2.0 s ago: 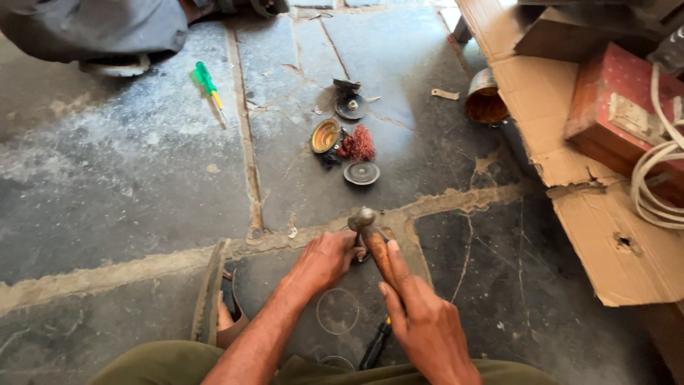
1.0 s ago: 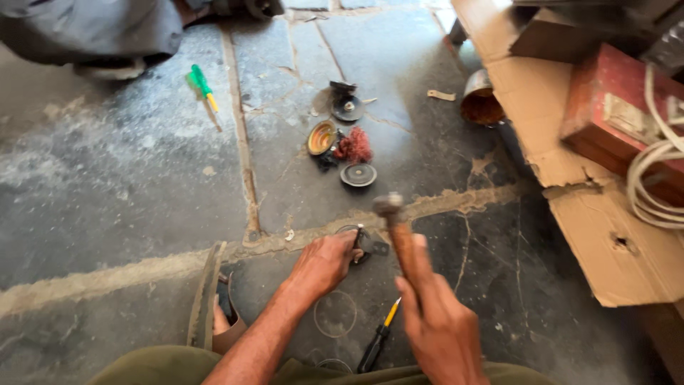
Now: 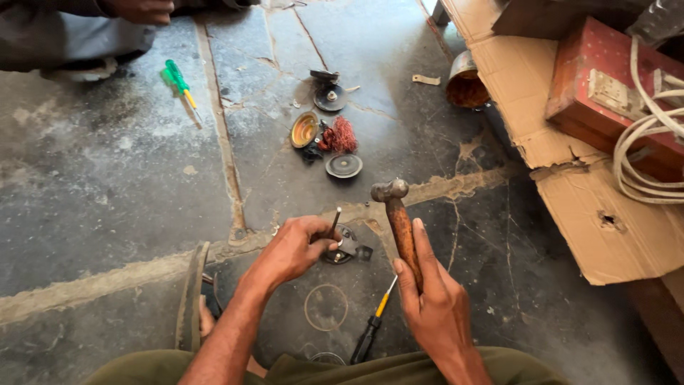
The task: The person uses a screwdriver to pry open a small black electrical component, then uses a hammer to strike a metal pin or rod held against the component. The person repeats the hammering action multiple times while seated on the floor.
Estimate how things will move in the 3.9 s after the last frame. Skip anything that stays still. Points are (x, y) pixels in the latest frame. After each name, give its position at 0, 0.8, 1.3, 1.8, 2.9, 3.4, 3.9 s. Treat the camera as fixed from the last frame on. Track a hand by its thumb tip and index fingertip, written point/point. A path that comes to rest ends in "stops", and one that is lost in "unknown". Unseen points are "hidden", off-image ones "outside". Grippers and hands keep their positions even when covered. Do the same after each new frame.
ball-peen hammer with wooden handle: (400, 222) (384, 242) (397, 241) (383, 260) (442, 245) (418, 251) (418, 249)
thin metal pin punch: (335, 222) (330, 238) (354, 242) hidden (380, 242) (382, 239) hidden
round black electrical component with bracket: (341, 247) (342, 248) (354, 252) (362, 259) (379, 240) (384, 250) (387, 244)
left hand: (333, 243)/(335, 237) (332, 255)/(335, 248) (353, 259)/(351, 250) (361, 256)/(363, 245) (381, 256)/(374, 250) (386, 252)/(378, 245) (381, 243)/(381, 241)
right hand: (400, 265)/(421, 222) (388, 281)/(414, 231) (400, 281)/(427, 231) (396, 306)/(397, 254) (447, 287)/(471, 242) (435, 299)/(445, 248) (437, 304)/(448, 252)

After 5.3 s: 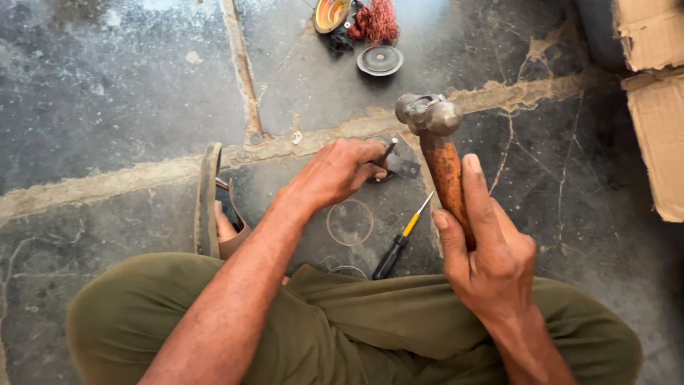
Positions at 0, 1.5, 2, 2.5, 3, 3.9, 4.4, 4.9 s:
ball-peen hammer with wooden handle: (441, 160) (470, 144) (480, 135) (480, 152) (472, 150) (443, 157) (496, 143) (507, 163)
thin metal pin punch: (388, 151) (395, 157) (402, 152) (408, 157) (406, 152) (407, 150) (413, 150) (415, 157)
round black electrical component with bracket: (387, 159) (395, 165) (402, 162) (402, 161) (400, 161) (400, 165) (408, 159) (411, 161)
left hand: (380, 172)/(376, 165) (388, 180)/(383, 170) (404, 179)/(398, 163) (396, 173)/(398, 168) (396, 170)/(393, 167) (403, 172)/(403, 158) (412, 170)/(403, 165) (411, 176)/(405, 168)
right hand: (439, 208)/(473, 155) (465, 192)/(502, 142) (469, 184)/(511, 135) (474, 205)/(515, 148) (466, 208)/(496, 149) (448, 214)/(472, 151) (488, 191)/(526, 138) (499, 222)/(553, 166)

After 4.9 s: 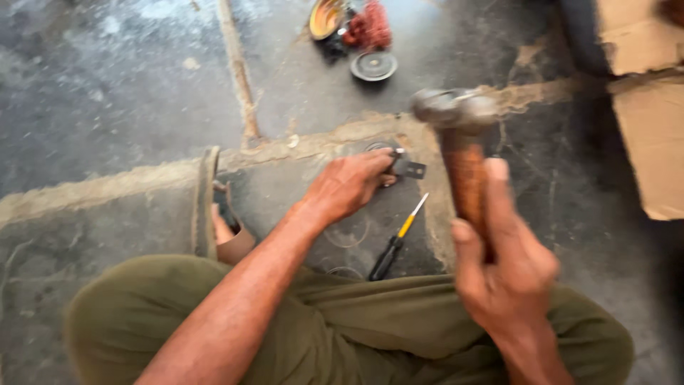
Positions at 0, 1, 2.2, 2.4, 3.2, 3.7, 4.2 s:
ball-peen hammer with wooden handle: (464, 163) (529, 151) (536, 145) (438, 153) (468, 137) (436, 161) (445, 154)
round black electrical component with bracket: (389, 164) (394, 163) (396, 163) (397, 164) (399, 162) stops
left hand: (389, 178)/(383, 170) (391, 173)/(386, 164) (395, 169)/(388, 163) (394, 169)/(389, 163) (401, 168)/(390, 163) stops
right hand: (460, 218)/(501, 165) (505, 208)/(562, 152) (507, 203)/(570, 149) (443, 209)/(467, 149) (459, 206)/(485, 144) (439, 212)/(466, 148) (443, 204)/(478, 140)

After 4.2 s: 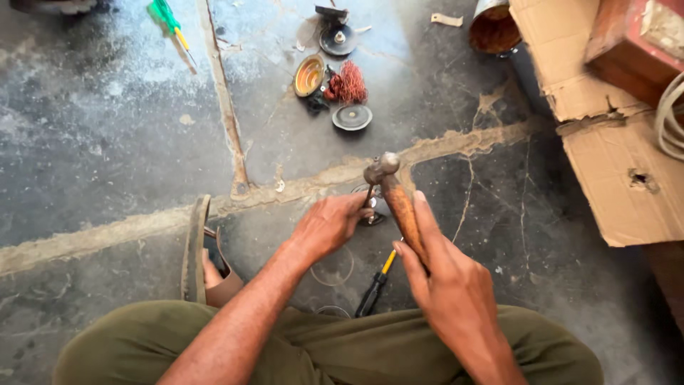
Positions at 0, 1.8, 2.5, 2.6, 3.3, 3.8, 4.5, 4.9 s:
ball-peen hammer with wooden handle: (398, 204) (414, 325) outside outside (515, 310) (494, 293) (462, 288) (488, 269)
thin metal pin punch: (368, 197) (349, 317) (388, 343) (387, 324) (427, 303) (434, 294) (391, 255) (401, 232)
round black electrical component with bracket: (372, 207) hidden (386, 360) (390, 352) (396, 278) (396, 278) (394, 267) (398, 254)
left hand: (367, 212)/(360, 208) (382, 331)/(377, 306) (387, 361)/(385, 344) (394, 347)/(389, 330) (413, 305)/(429, 291) (420, 297)/(437, 282) (389, 278)/(392, 272) (402, 266)/(402, 252)
right hand: (400, 248)/(423, 193) (416, 342)/(436, 292) outside outside (490, 341)/(507, 301) (474, 331)/(496, 289) (467, 339)/(493, 263) (488, 313)/(516, 247)

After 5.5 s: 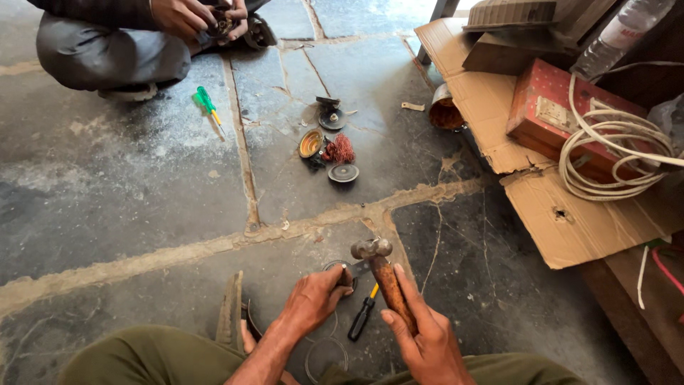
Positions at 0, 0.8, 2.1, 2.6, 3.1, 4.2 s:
ball-peen hammer with wooden handle: (386, 279) (398, 283) (380, 288) (369, 286) (375, 277) (399, 279)
thin metal pin punch: (343, 275) (348, 277) (351, 280) (351, 282) (354, 282) (361, 277)
right hand: (388, 310)/(401, 265) (385, 321)/(406, 273) (379, 324)/(394, 273) (377, 325)/(389, 271) (381, 314)/(393, 262) (402, 323)/(418, 272)

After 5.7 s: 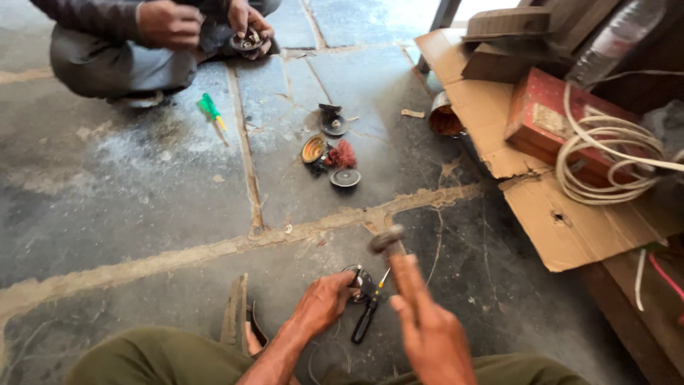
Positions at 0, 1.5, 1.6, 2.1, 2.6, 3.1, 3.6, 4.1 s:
ball-peen hammer with wooden handle: (399, 268) (395, 279) (382, 282) (385, 280) (417, 268) (429, 275) (396, 275) (382, 283)
right hand: (397, 300)/(413, 251) (395, 309)/(408, 261) (391, 310)/(403, 262) (391, 316)/(406, 270) (410, 306)/(431, 261) (412, 310)/(435, 267) (395, 308)/(413, 261) (389, 314)/(399, 265)

